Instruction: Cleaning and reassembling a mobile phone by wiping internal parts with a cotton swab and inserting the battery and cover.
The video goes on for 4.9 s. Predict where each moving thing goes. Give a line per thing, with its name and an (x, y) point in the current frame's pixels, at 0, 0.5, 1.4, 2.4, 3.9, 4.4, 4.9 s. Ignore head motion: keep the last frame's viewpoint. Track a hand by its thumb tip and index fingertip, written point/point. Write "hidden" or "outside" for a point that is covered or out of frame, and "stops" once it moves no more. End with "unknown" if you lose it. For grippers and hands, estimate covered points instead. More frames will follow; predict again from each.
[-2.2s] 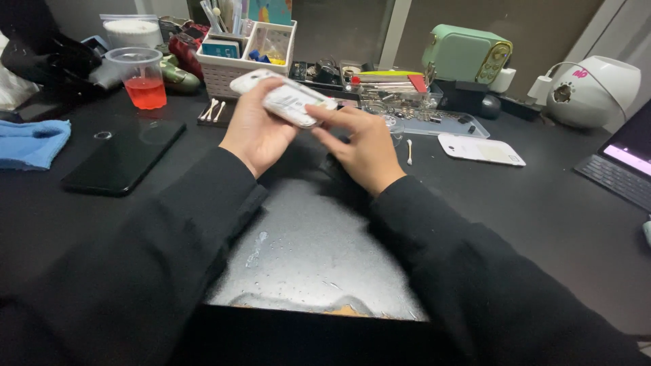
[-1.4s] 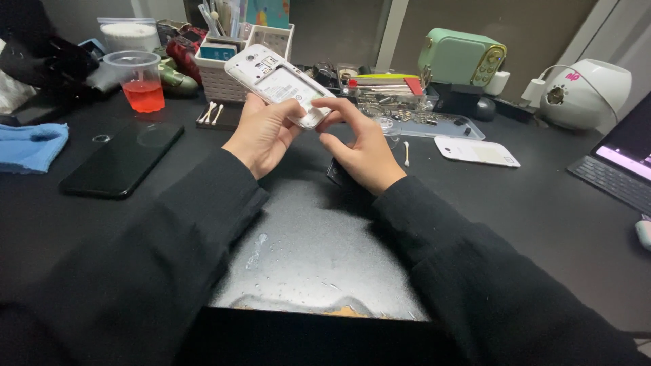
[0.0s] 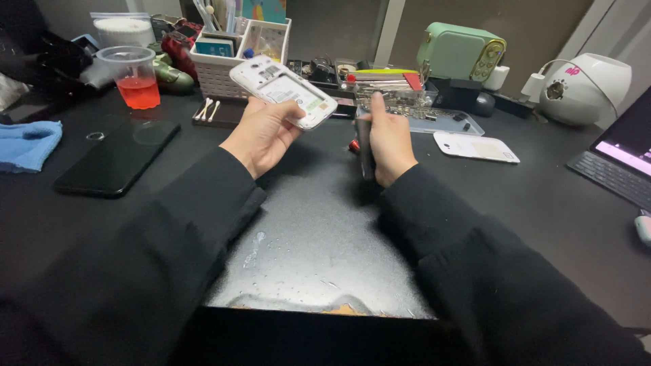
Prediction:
white smartphone with open back: (283, 91) (288, 107) (303, 122) (310, 128) (308, 113) stops
black phone battery: (365, 148) (380, 136) (337, 97) (313, 126) (309, 115) (311, 107) (309, 109)
left hand: (309, 112)/(278, 83) (310, 125)/(287, 104) (322, 140)/(311, 111) (323, 151)/(321, 114) (304, 94)/(319, 105) (306, 115)/(328, 106) (308, 137)/(316, 106)
right hand: (375, 95)/(352, 128) (388, 116)/(370, 125) (347, 95)/(353, 80) (318, 144)/(315, 131) (322, 121)/(328, 103) (327, 108)/(332, 110) (326, 104)/(333, 104)

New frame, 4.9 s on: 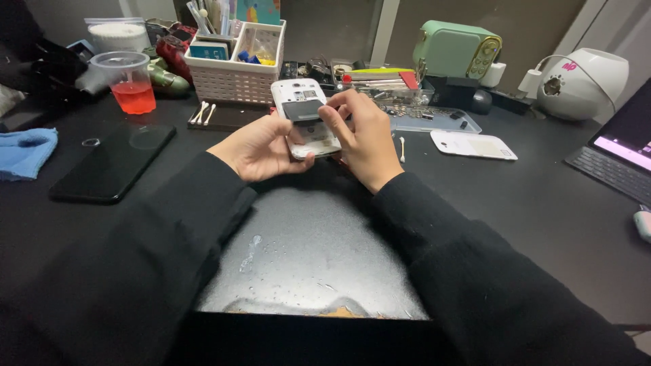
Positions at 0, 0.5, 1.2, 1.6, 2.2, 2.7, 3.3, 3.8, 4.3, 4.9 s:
white smartphone with open back: (306, 118) (303, 113) (303, 111) (303, 109) (306, 100) (309, 119) (313, 124) stops
black phone battery: (304, 111) (305, 106) (304, 108) (304, 110) (308, 104) (309, 120) stops
left hand: (304, 139)/(312, 107) (304, 135)/(316, 103) (318, 135)/(313, 99) (323, 138)/(315, 97) (309, 100)/(316, 87) (294, 92)/(328, 115) (294, 95)/(324, 118) (297, 99)/(327, 122) (287, 98)/(326, 121) (292, 93)/(323, 121)
right hand: (321, 105)/(329, 105) (321, 111)/(325, 97) (326, 107)/(322, 97) (327, 109)/(322, 96) (328, 110)/(324, 90) (309, 135)/(310, 106) (312, 124)/(310, 119) (323, 121)/(308, 106) (327, 120)/(315, 108) (314, 128)/(302, 115)

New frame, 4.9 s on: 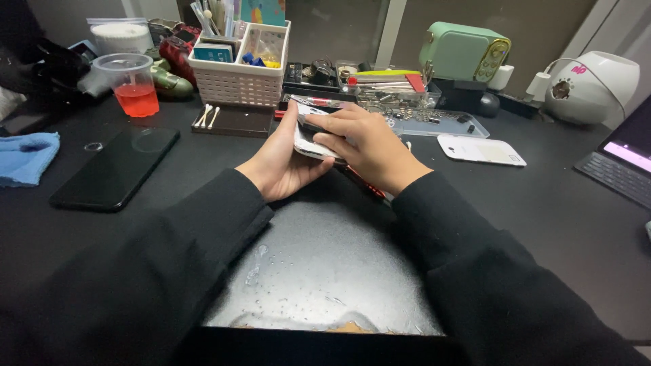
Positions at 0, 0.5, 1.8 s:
white smartphone with open back: (320, 129) (322, 114) (316, 115)
black phone battery: (313, 128) (323, 117) (316, 117)
left hand: (295, 97)/(327, 125) (331, 130)/(331, 114) (319, 124)/(330, 110)
right hand: (318, 135)/(306, 121) (342, 106)/(343, 74) (331, 127)/(326, 103)

